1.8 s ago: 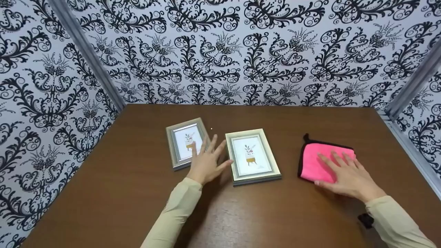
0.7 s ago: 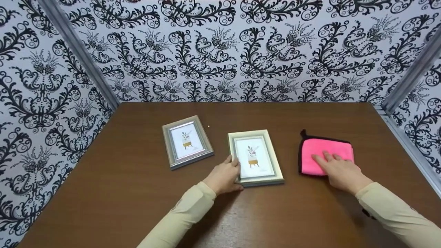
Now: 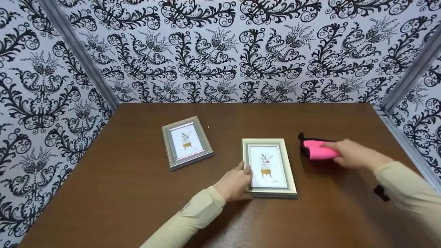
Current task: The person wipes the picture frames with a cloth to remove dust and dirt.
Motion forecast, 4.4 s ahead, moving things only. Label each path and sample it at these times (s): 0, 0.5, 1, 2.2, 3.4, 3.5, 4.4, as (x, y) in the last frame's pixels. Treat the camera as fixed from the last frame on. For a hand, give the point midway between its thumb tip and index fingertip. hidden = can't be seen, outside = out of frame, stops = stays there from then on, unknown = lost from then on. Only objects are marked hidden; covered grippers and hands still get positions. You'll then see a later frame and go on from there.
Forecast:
light gold picture frame: (268, 167) (280, 175) stops
pink cloth with black trim: (321, 149) (326, 117) hidden (262, 139) (294, 140) (289, 139) (276, 138)
left hand: (253, 187) (263, 195) (266, 197) (261, 197) stops
right hand: (328, 154) (330, 114) unknown

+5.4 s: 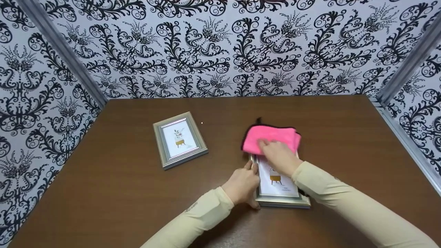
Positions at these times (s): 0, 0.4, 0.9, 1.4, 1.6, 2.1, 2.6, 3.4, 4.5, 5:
pink cloth with black trim: (271, 141) (262, 143) (262, 144) (287, 146) (296, 146) (274, 145) (266, 146) (291, 145) (294, 141) (294, 151)
right hand: (264, 150) (256, 153) (258, 154) (284, 155) (289, 154) (266, 156) (267, 158) (283, 155) (295, 150) (296, 165)

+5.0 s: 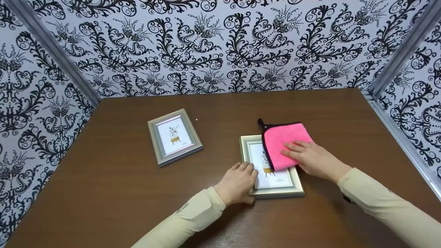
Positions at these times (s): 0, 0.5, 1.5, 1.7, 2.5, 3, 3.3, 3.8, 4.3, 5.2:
pink cloth with black trim: (287, 145) (294, 170) (285, 138) (287, 144) (293, 169) (287, 145) (282, 135) (289, 129) (300, 157) (293, 144)
right hand: (289, 158) (301, 186) (287, 148) (289, 157) (298, 183) (287, 155) (281, 144) (283, 132) (292, 165) (289, 150)

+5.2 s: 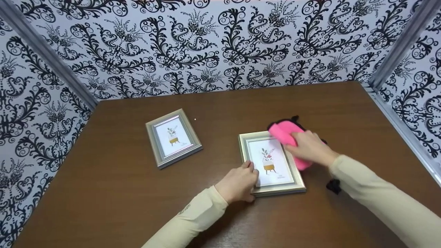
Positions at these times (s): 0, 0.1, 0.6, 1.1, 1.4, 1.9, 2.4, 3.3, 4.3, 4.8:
pink cloth with black trim: (293, 141) (289, 134) (288, 137) (303, 167) (304, 167) (291, 133) (291, 128) (261, 136) (282, 138) (257, 141)
right hand: (290, 147) (287, 140) (290, 143) (304, 174) (305, 171) (294, 135) (287, 133) (257, 150) (278, 151) (254, 153)

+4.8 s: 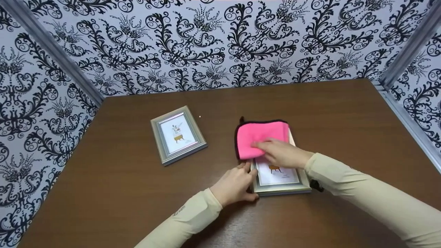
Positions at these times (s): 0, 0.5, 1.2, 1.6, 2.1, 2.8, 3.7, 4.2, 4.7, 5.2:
pink cloth with black trim: (262, 139) (271, 142) (275, 145) (264, 149) (283, 154) (285, 164) (270, 169) (290, 163) (282, 168) (268, 175)
left hand: (256, 189) (257, 187) (256, 189) (255, 193) (257, 186) (251, 155) (250, 139) (251, 137) (251, 132) (252, 133)
right hand: (259, 151) (275, 155) (266, 159) (267, 164) (288, 170) (283, 180) (271, 188) (289, 182) (276, 184) (268, 192)

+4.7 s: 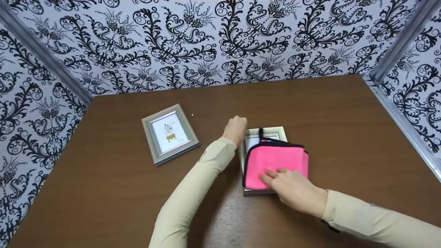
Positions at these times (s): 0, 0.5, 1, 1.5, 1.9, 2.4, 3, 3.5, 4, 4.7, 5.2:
pink cloth with black trim: (276, 166) (262, 174) (295, 169) (276, 173) (259, 180) (285, 179) (262, 184) (284, 182) (320, 183) (280, 178) (268, 169)
right hand: (270, 182) (262, 190) (293, 188) (270, 190) (262, 202) (289, 199) (261, 208) (280, 206) (312, 202) (269, 194) (257, 183)

